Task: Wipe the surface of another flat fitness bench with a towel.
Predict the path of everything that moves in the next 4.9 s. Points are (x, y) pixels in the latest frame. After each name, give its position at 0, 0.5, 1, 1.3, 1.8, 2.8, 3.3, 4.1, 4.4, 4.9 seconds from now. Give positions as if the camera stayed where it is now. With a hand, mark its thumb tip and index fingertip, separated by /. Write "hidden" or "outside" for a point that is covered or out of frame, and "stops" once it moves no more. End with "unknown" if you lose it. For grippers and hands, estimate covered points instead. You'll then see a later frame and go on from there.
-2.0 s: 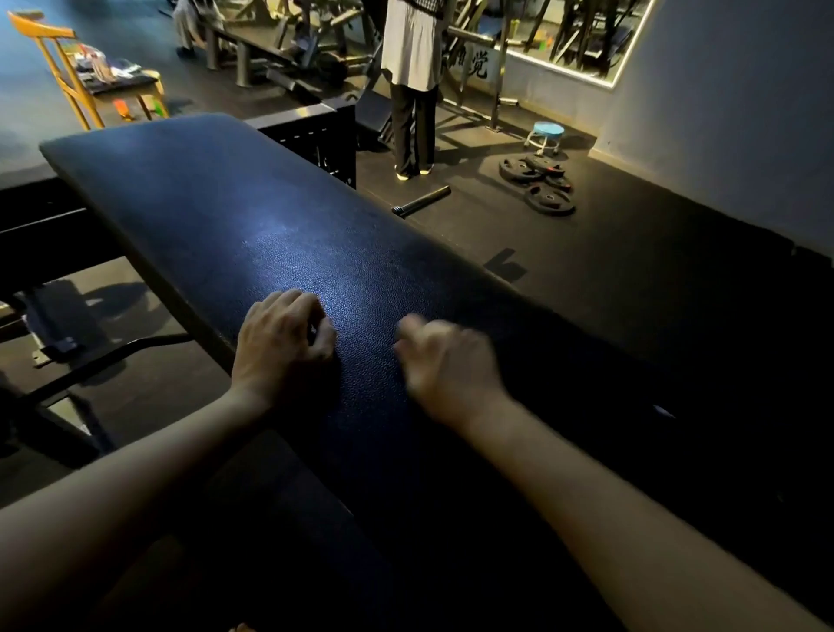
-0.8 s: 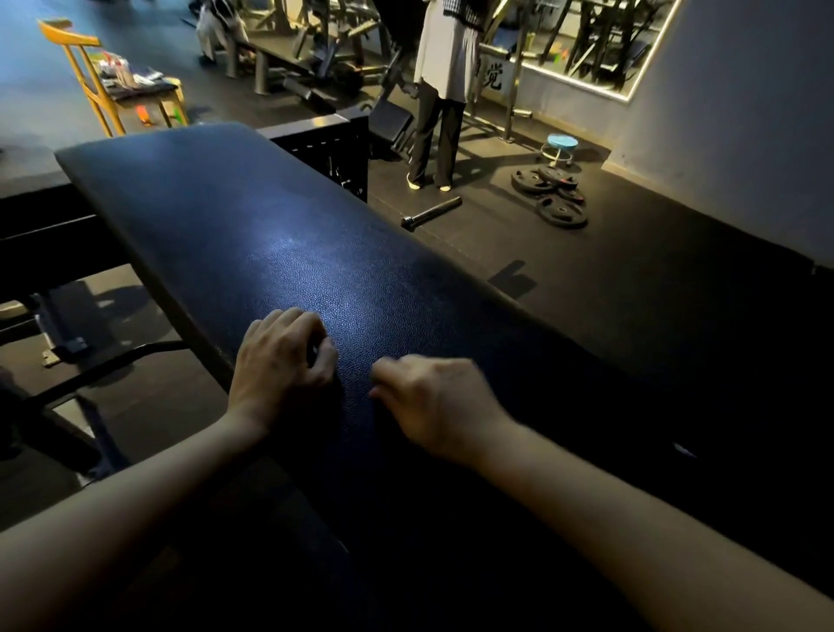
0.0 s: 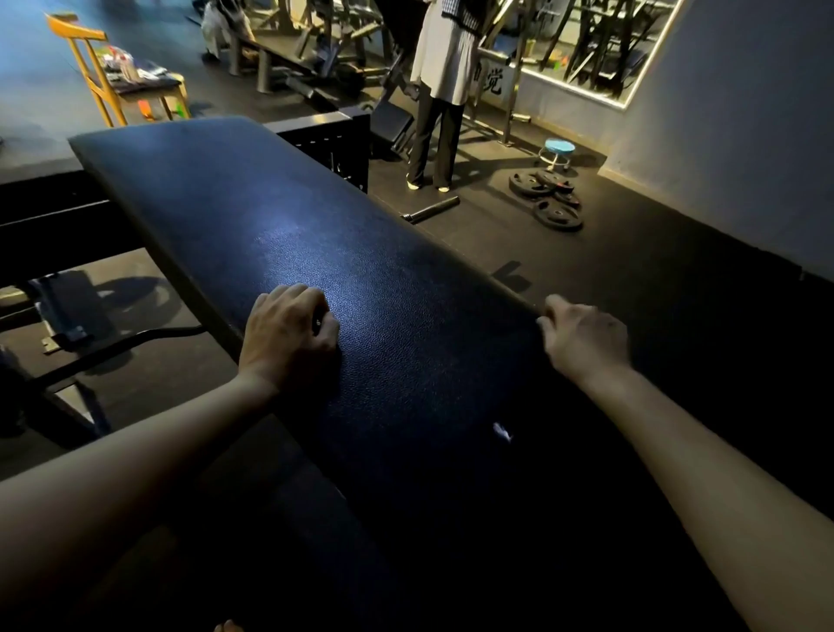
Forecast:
small dark red towel: (422, 388) (453, 409) (438, 491) hidden hidden hidden (567, 379) (454, 427) (539, 476) (318, 406)
left hand: (329, 314)/(319, 324) (327, 315)/(316, 327) (422, 376)/(410, 362) (421, 375)/(418, 371) (420, 375)/(418, 371) (419, 377)/(419, 371) (418, 376)/(416, 374) (401, 366)/(409, 356) (360, 407)/(366, 400) (269, 391)/(295, 370)
right hand: (537, 312)/(546, 317) (450, 412)/(458, 407) (436, 493)/(443, 485) (574, 349)/(582, 350) (605, 344)/(613, 347) (558, 371)/(565, 376) (559, 378)/(566, 374) (441, 425)/(455, 412) (517, 492)/(560, 480) (318, 463)/(319, 419)

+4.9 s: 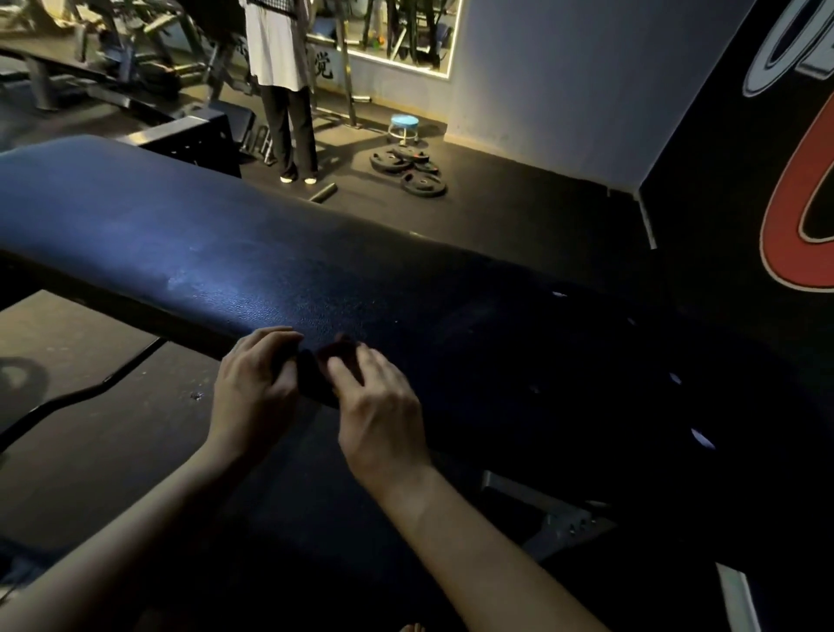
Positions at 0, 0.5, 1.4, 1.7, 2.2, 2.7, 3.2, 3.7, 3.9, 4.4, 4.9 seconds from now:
small dark red towel: (338, 354) (570, 397) (439, 363) (378, 305) (457, 383) (477, 275) (493, 287) (533, 299) (550, 307) (568, 350) (561, 394)
left hand: (290, 357)/(300, 339) (372, 383)/(378, 368) (361, 360)/(359, 349) (353, 367)/(352, 351) (404, 341)/(395, 334) (446, 352)/(429, 346) (479, 376)/(451, 373) (561, 299)/(528, 311) (554, 304)/(541, 310) (501, 357)/(467, 344) (512, 404)/(462, 369)
right hand: (355, 396)/(341, 364) (587, 430)/(590, 407) (455, 398)/(450, 369) (402, 310)/(396, 299) (482, 408)/(470, 387) (489, 285)/(487, 280) (510, 283)/(507, 280) (551, 309)/(533, 306) (574, 304)/(559, 301) (569, 344)/(570, 345) (552, 402)/(555, 394)

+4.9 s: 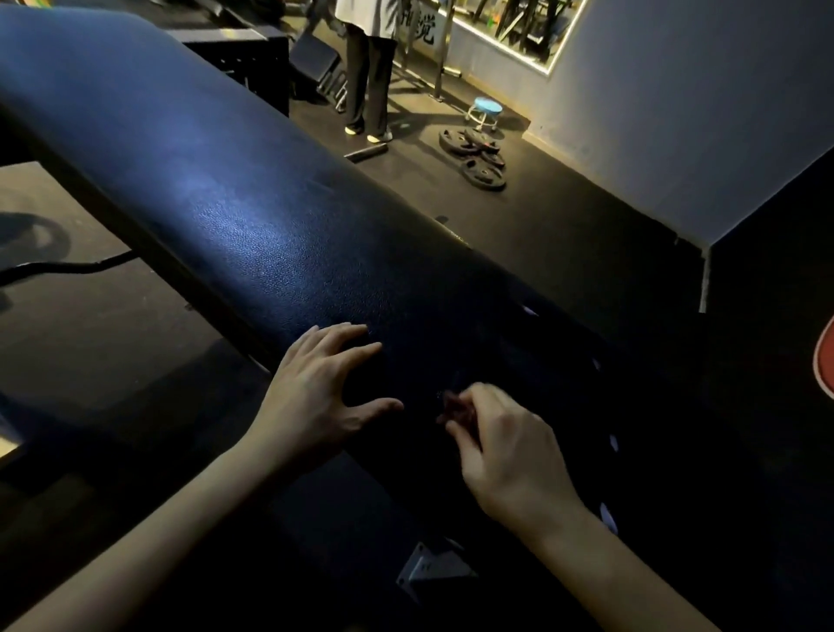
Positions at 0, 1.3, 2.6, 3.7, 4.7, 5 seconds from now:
small dark red towel: (457, 410) (446, 399) (656, 550) (593, 564) (598, 497) (707, 611)
left hand: (400, 402)/(378, 350) (383, 408)/(375, 350) (458, 435)/(450, 382) (495, 441)/(466, 406) (565, 554)/(483, 483) (563, 553)/(486, 479)
right hand: (444, 415)/(452, 409) (433, 392)/(447, 394) (657, 553)/(662, 557) (588, 573)/(593, 561) (596, 509)/(606, 503) outside/(708, 625)

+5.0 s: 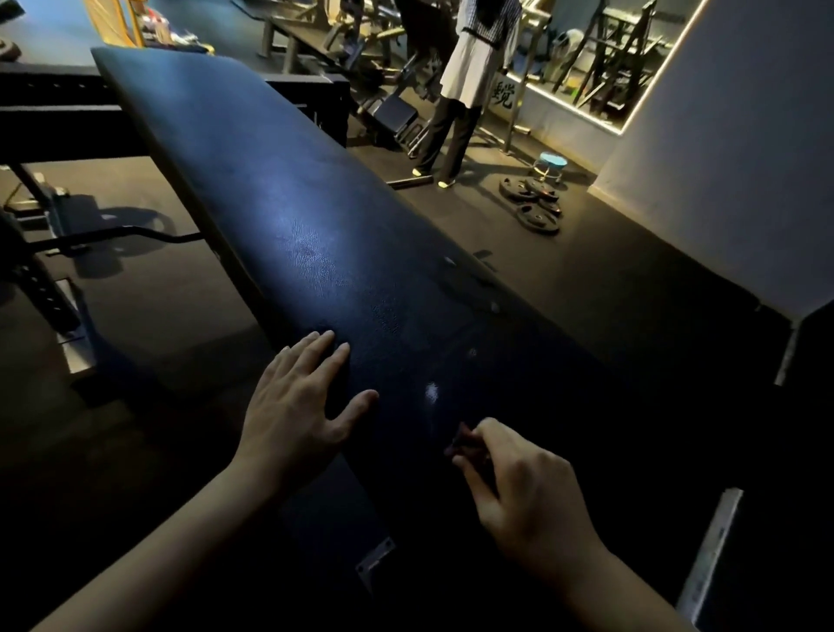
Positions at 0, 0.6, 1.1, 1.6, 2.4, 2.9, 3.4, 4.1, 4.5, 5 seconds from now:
small dark red towel: (467, 446) (459, 417) (357, 290) (448, 336) (408, 332) (480, 401) (444, 264) (444, 382) (430, 371) (425, 334)
left hand: (372, 391)/(343, 345) (375, 390)/(341, 340) (383, 389)/(341, 339) (384, 368)/(346, 344) (368, 305)/(362, 300) stops
right hand: (451, 464)/(466, 459) (449, 430)/(467, 425) (358, 296)/(367, 292) (443, 340)/(452, 335) (404, 336)/(409, 327) (468, 419)/(480, 410) (439, 269)/(445, 264) (430, 390)/(433, 383) (414, 374)/(422, 367) (410, 338)/(420, 332)

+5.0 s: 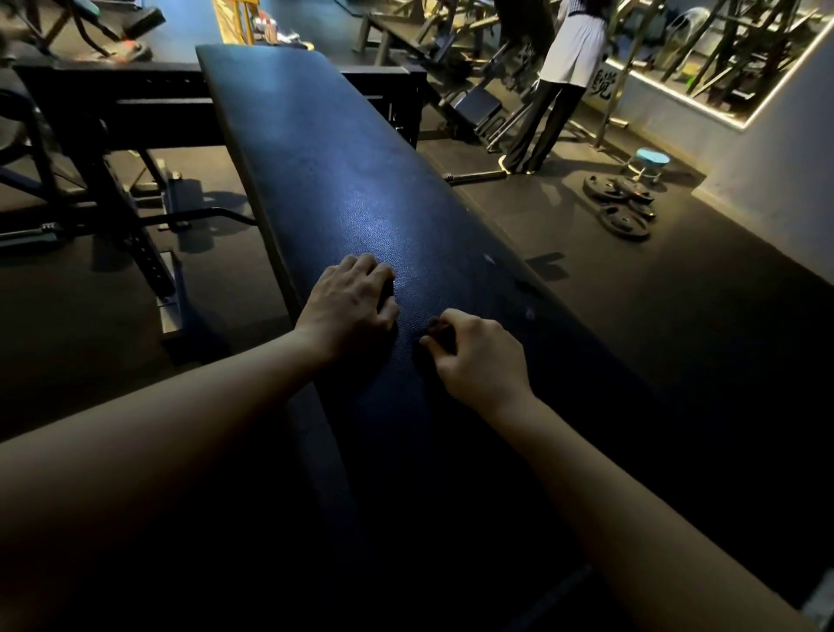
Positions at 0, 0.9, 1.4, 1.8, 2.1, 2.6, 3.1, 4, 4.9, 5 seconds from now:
small dark red towel: (439, 334) (425, 356) (546, 326) (471, 218) (578, 349) (470, 214) (558, 329) (534, 312) (484, 383) (499, 453)
left hand: (392, 299)/(385, 285) (392, 299)/(383, 289) (444, 306)/(420, 284) (442, 304)/(423, 285) (446, 304)/(423, 286) (444, 304)/(424, 285) (452, 305)/(426, 282) (449, 302)/(430, 284) (446, 306)/(434, 294) (452, 311)/(446, 302)
right hand: (422, 337)/(435, 331) (422, 357)/(434, 354) (547, 336)/(547, 328) (472, 221)/(475, 216) (567, 356)/(569, 353) (470, 219)/(469, 211) (558, 340)/(545, 325) (537, 313)/(528, 304) (496, 398)/(474, 364) (521, 475)/(487, 433)

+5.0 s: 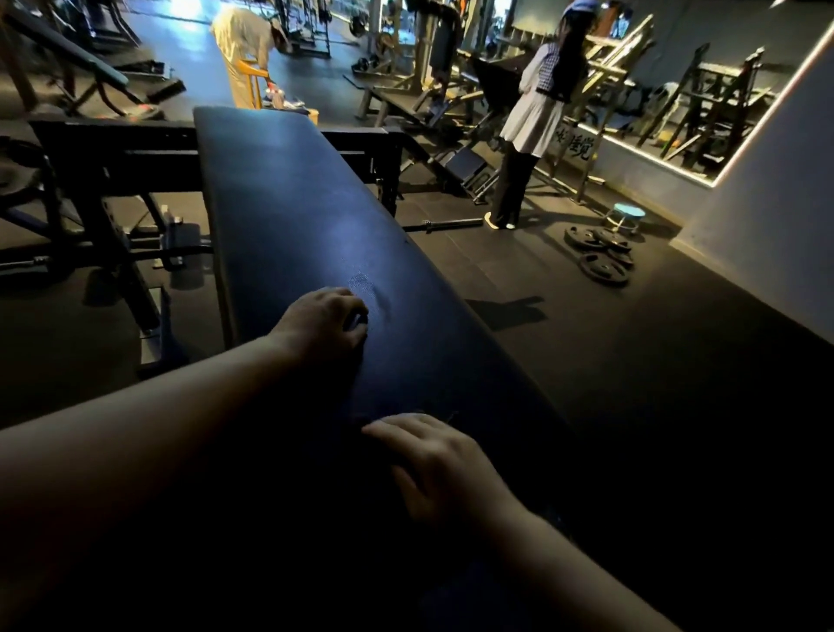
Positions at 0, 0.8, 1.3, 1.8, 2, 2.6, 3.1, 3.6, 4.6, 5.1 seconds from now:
small dark red towel: (375, 443) (330, 576) (309, 550) (206, 555) (149, 576) (188, 532) (197, 422) (207, 377) (205, 346) (202, 343)
left hand: (367, 324)/(366, 317) (325, 514)/(342, 482) (226, 566)/(267, 518) (201, 571)/(206, 533) (111, 627)/(181, 533) (201, 515)/(193, 515) (221, 414)/(209, 413) (225, 378)/(216, 366) (222, 345)/(216, 343) (220, 339)/(210, 336)
right hand: (393, 463)/(368, 425) (329, 619)/(336, 557) (310, 590)/(322, 536) (205, 578)/(219, 522) (154, 591)/(186, 540) (268, 433)/(281, 397) (270, 445)/(286, 406) (248, 338)/(260, 319) stops

